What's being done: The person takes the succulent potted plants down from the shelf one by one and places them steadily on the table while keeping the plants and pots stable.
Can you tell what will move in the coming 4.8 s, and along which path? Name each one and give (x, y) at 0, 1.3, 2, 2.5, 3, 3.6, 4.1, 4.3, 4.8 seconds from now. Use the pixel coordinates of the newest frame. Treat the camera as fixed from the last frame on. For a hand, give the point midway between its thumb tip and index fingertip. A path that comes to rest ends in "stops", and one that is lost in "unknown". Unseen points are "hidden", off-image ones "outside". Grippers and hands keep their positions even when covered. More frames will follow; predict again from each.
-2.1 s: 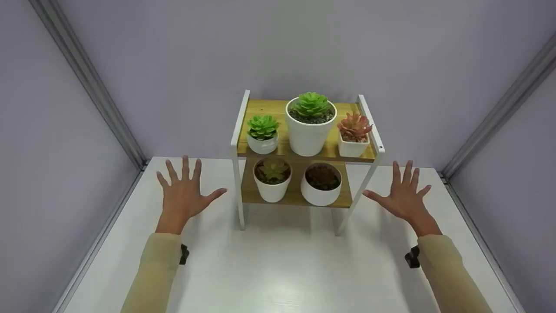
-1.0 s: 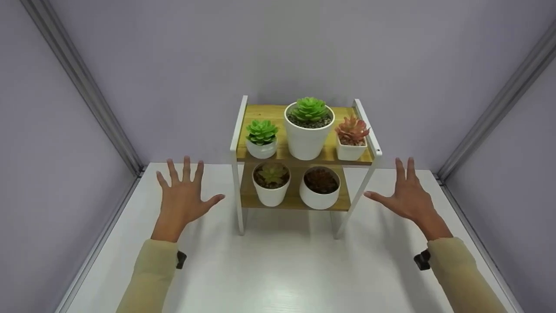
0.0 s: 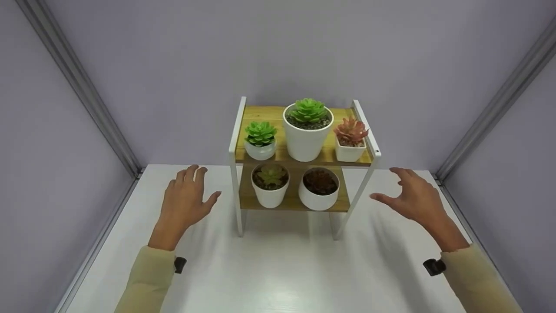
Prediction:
left hand: (213, 179) (218, 176) (226, 172) (233, 172) (237, 174) stops
right hand: (380, 181) (402, 167) (396, 160) (376, 156) (366, 150) (354, 147) (355, 146) (351, 145) (348, 141)

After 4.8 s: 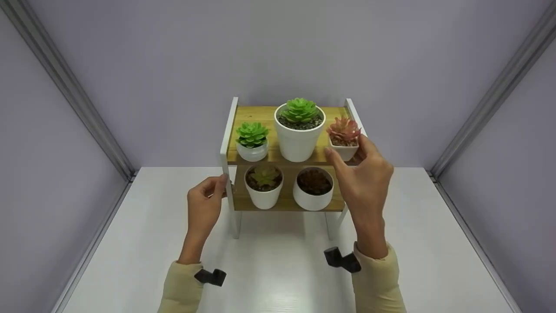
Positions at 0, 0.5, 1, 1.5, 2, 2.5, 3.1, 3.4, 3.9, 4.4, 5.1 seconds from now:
red succulent in small square white pot: (344, 140) (344, 141) (344, 140) (344, 138) (344, 140) (346, 142) (349, 147) (350, 151) (352, 158) (354, 167) (361, 182)
right hand: (341, 141) (339, 139) (338, 138) (338, 139) (339, 139) (340, 142) (341, 147) (342, 152) (345, 159) (347, 167) (357, 182)

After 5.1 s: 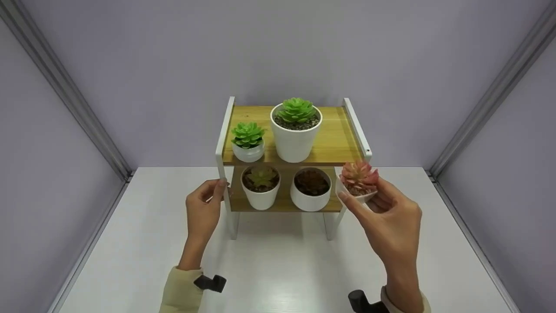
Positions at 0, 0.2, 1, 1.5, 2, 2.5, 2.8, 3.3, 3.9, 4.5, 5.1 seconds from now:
red succulent in small square white pot: (358, 183) (359, 184) (367, 193) (373, 196) (377, 198) (379, 198) (378, 195) (376, 193) (374, 192) (371, 193) (371, 196)
right hand: (354, 183) (355, 184) (363, 192) (370, 196) (373, 197) (376, 196) (376, 194) (375, 191) (371, 189) stops

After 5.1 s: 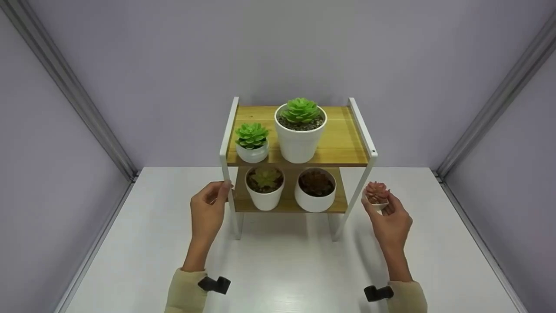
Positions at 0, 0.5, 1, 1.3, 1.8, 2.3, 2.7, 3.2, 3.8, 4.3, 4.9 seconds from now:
red succulent in small square white pot: (376, 197) (375, 200) (372, 204) (369, 206) (365, 208) stops
right hand: (374, 193) (372, 197) (371, 201) (368, 203) (364, 207) (362, 206) (361, 205) (360, 205) (360, 207) (360, 208) (365, 211)

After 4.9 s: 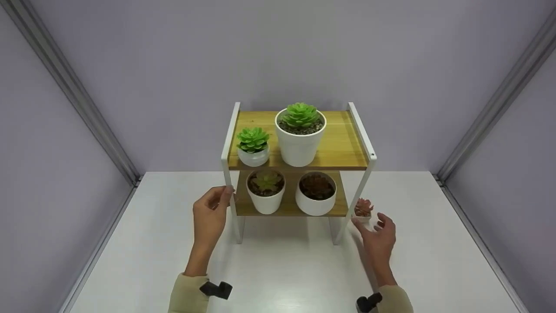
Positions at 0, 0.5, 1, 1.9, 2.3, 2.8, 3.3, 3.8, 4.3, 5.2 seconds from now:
right hand: (366, 214) (368, 219) (369, 215) (376, 211) (377, 208) (372, 202) (367, 189) (355, 181) (337, 170) (330, 149)

